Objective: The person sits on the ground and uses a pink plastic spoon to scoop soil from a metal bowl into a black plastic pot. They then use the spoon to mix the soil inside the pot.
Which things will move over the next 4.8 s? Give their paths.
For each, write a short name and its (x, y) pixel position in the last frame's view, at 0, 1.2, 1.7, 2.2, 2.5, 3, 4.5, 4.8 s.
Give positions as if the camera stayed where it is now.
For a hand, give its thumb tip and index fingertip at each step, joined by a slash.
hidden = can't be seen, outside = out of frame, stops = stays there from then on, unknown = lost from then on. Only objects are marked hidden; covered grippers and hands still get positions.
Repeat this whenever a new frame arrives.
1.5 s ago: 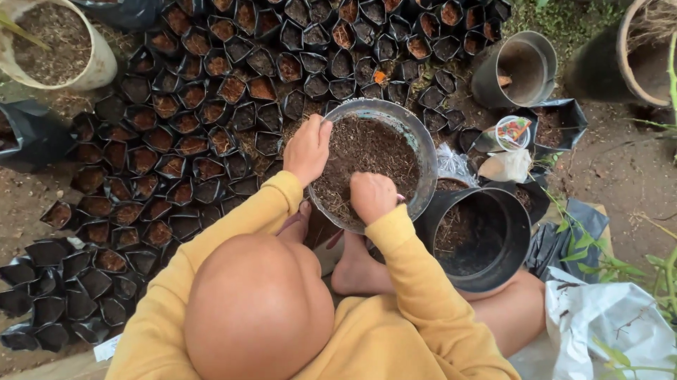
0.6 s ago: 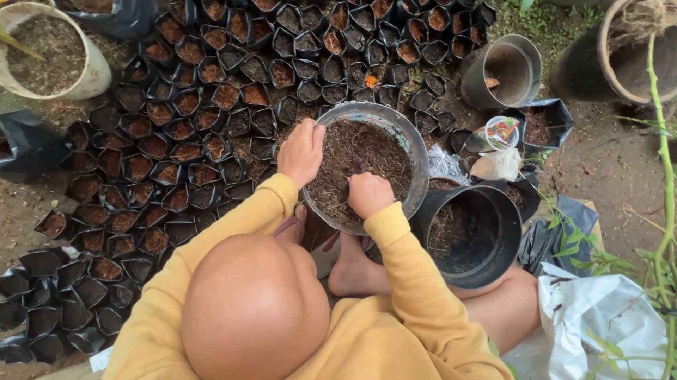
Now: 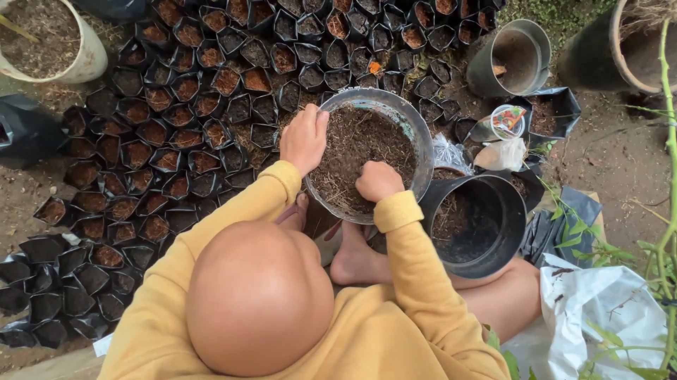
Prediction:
pink plastic spoon: (402, 160) (485, 217) (487, 198) (373, 160) (364, 168) (352, 181) (489, 200) (374, 154)
right hand: (363, 181)/(366, 181) (496, 226)/(485, 226) (497, 228)/(486, 207) (371, 173)/(372, 177) (352, 188)/(353, 193) (356, 183)/(354, 188) (495, 231)/(492, 212) (391, 188)/(391, 158)

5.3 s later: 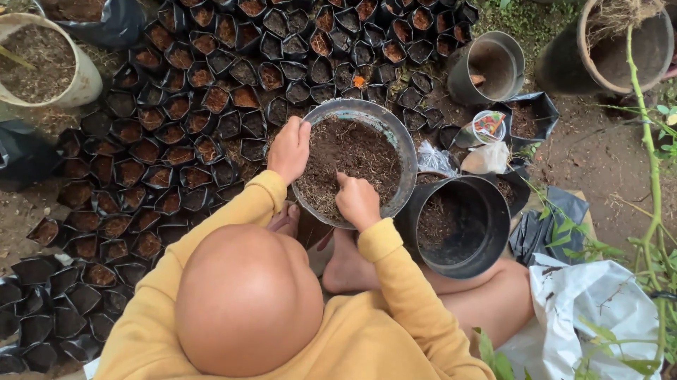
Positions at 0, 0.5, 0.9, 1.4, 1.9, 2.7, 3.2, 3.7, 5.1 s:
pink plastic spoon: (341, 177) (344, 175) (380, 178) (469, 211) (441, 223) (459, 202) (465, 182) (324, 149) (333, 158)
right hand: (346, 189)/(338, 178) (354, 182)/(345, 183) (391, 190)/(377, 187) (481, 239)/(475, 226) (453, 231)/(449, 233) (480, 233)/(471, 215) (488, 233)/(460, 190) (336, 171)/(324, 149) (351, 178)/(334, 162)

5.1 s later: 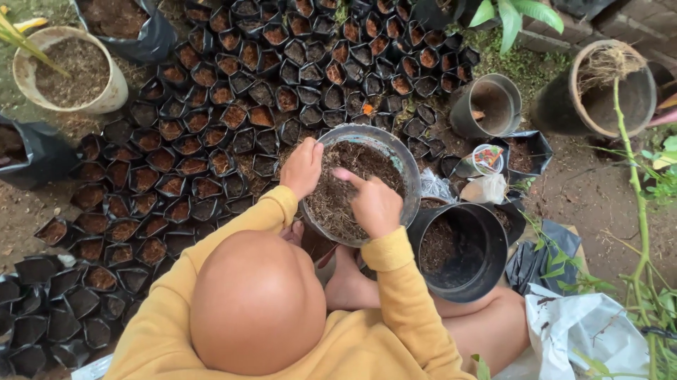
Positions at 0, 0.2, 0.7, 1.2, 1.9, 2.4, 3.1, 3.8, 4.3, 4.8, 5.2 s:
pink plastic spoon: (343, 174) (328, 174) (348, 175) (331, 166) (348, 185) (344, 165) (359, 153) (366, 174) (347, 191) (346, 203) (361, 195)
right hand: (359, 195)/(343, 179) (340, 190)/(328, 177) (362, 190)/(350, 181) (338, 188)/(332, 174) (363, 193)/(350, 187) (342, 169)/(345, 171) (360, 159)/(355, 152) (375, 184)/(372, 187) (357, 198)/(359, 202) (348, 204)/(344, 206) (372, 198)/(364, 197)

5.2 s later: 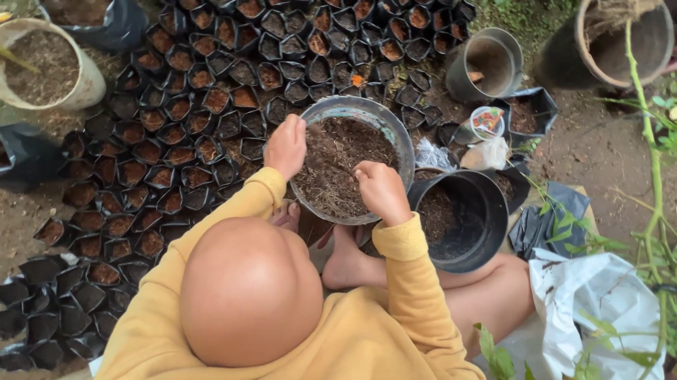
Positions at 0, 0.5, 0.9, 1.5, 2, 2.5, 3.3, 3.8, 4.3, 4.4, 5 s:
pink plastic spoon: (349, 171) (451, 191) (482, 209) (442, 223) (479, 211) (466, 203) (353, 162) (343, 172) (334, 180) (333, 181) (400, 186)
right hand: (360, 173)/(353, 173) (466, 200)/(453, 202) (491, 227)/(484, 223) (462, 235)/(454, 230) (494, 228)/(490, 227) (486, 220)/(481, 217) (357, 189)/(362, 173) (357, 191)/(358, 194) (339, 183)/(333, 188) (341, 183)/(334, 190) (408, 198)/(400, 202)

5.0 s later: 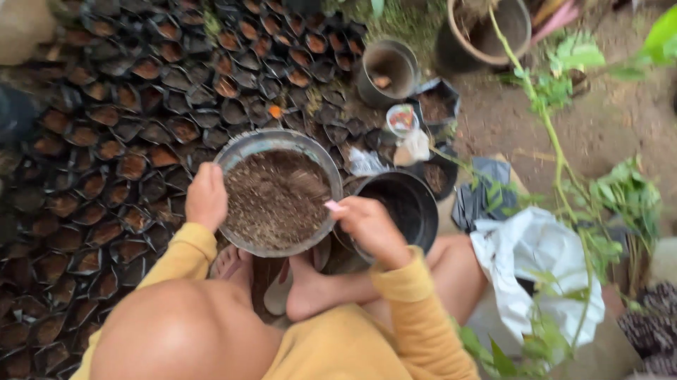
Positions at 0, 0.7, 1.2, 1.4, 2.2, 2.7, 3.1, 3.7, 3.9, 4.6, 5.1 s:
pink plastic spoon: (326, 201) (391, 188) (302, 200) (288, 219) (276, 201) (385, 206) (390, 200) (287, 209) (284, 195) (262, 211) (290, 199)
left hand: (216, 166)/(219, 171) (214, 164)/(218, 166) (213, 164)/(220, 167) (212, 165)/(220, 167) (214, 165)/(222, 171) (226, 175)/(215, 161) (232, 181)/(231, 169) (241, 182)/(241, 180) (225, 178)/(238, 159) (217, 168)/(217, 151) (218, 169)/(214, 153)
right hand: (337, 210)/(331, 216) (410, 218)/(403, 207) (313, 214)/(313, 215) (296, 222)/(297, 225) (290, 205)/(284, 212) (404, 216)/(394, 218) (412, 226)/(410, 219) (321, 241)/(311, 224) (307, 221)/(303, 211) (269, 213)/(266, 220) (303, 209)/(295, 213)

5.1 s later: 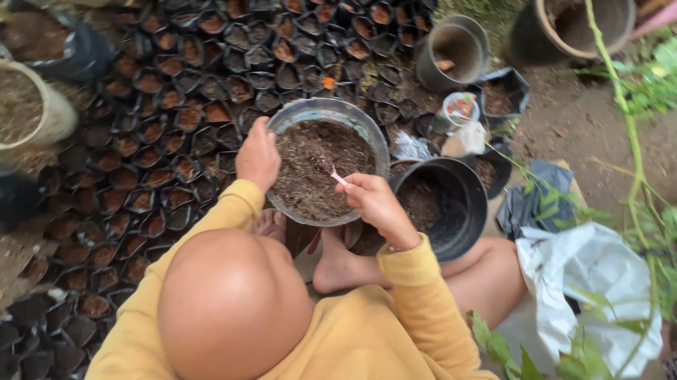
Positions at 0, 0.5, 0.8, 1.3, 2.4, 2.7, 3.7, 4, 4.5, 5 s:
pink plastic spoon: (335, 175) (438, 197) (427, 213) (434, 198) (340, 178) (331, 187) (313, 178) (351, 169) (434, 196) (429, 194)
right hand: (347, 187)/(338, 190) (454, 226)/(447, 217) (450, 224)/(440, 225) (450, 212)/(446, 214) (346, 193)/(347, 197) (338, 199)/(339, 201) (320, 183)/(314, 188) (361, 179)/(355, 183) (457, 223)/(450, 213) (443, 213)/(439, 215)

